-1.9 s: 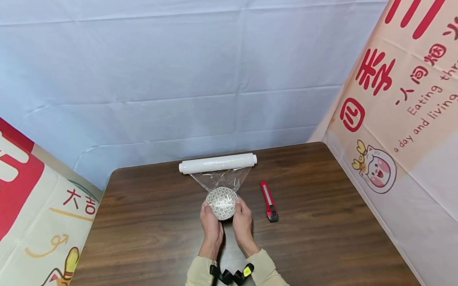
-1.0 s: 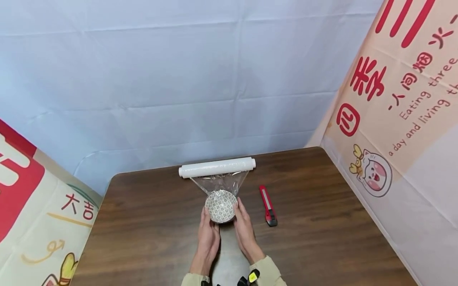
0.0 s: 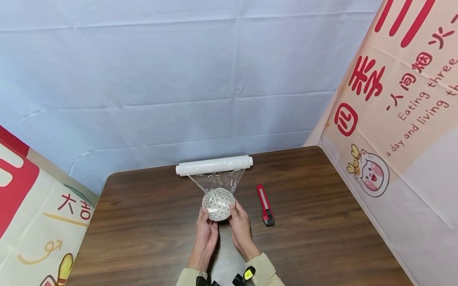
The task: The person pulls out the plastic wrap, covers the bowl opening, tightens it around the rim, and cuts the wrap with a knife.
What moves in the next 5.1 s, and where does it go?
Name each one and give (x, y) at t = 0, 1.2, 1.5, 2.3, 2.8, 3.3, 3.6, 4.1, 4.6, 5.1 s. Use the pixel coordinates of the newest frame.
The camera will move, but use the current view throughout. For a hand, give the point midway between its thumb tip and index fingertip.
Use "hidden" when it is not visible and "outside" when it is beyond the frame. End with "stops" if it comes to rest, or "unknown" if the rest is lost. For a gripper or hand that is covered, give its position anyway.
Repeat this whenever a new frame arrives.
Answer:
left hand: (211, 204) (215, 213) (210, 208) (211, 204) (215, 216) stops
right hand: (237, 199) (239, 203) (240, 201) (239, 199) (239, 214) (235, 213) (235, 213) (237, 209) (238, 209) (254, 201)

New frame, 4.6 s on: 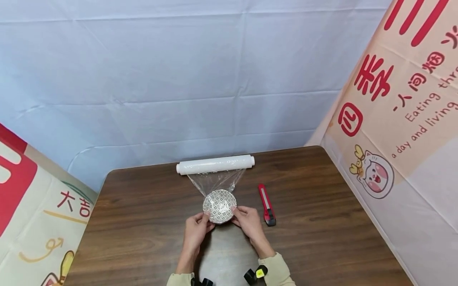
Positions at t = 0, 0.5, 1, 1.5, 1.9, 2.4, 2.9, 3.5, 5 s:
patterned ceramic bowl: (220, 207) (220, 207) (220, 207) (221, 206) (220, 206) (221, 206) (220, 207) (220, 208) (218, 216)
red utility knife: (266, 204) (266, 204) (266, 203) (267, 203) (264, 194) (260, 178) (253, 160) (248, 159) (248, 156)
right hand: (238, 208) (254, 200) (272, 202) (272, 208) (270, 193) (265, 178) (255, 161) (250, 162) (251, 162)

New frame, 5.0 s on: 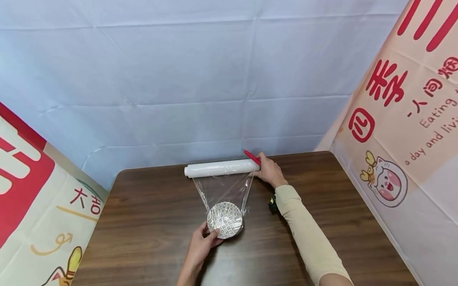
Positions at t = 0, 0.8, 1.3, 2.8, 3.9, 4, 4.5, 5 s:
red utility knife: (256, 160) (256, 160) (255, 161) (256, 161) (257, 160) (257, 160) (260, 157) (262, 149)
left hand: (222, 224) (224, 229) (225, 229) (199, 170) stops
right hand: (258, 166) (258, 166) (258, 166) (257, 165) (260, 164) (260, 164) (263, 163) (265, 159)

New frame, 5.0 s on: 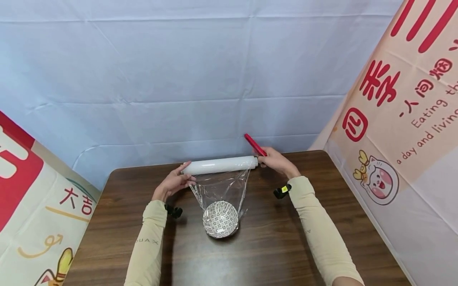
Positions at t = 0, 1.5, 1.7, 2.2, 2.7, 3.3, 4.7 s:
red utility knife: (258, 148) (215, 162) (210, 164) (204, 166) (202, 167) (194, 168) (194, 170)
right hand: (260, 158) (224, 167) (218, 169) (214, 169) (212, 170) (204, 170) (204, 172)

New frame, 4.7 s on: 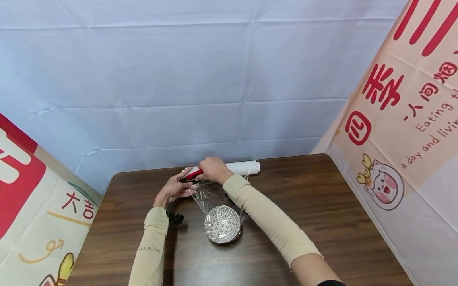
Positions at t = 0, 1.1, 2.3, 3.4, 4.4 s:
red utility knife: (195, 174) (212, 168) (251, 160) (270, 156) (278, 157)
right hand: (206, 176) (223, 170) (262, 162) (281, 158) (285, 152)

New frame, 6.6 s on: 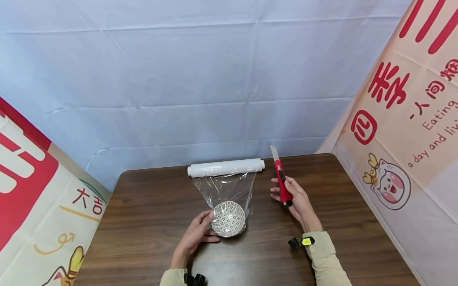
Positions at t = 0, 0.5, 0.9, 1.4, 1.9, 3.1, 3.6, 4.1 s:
red utility knife: (282, 182) (284, 185) (284, 184) (285, 184) (287, 184) (289, 186) (292, 196) (296, 198)
right hand: (287, 178) (287, 179) (288, 178) (289, 180) (290, 181) (292, 186) (296, 196) (297, 201)

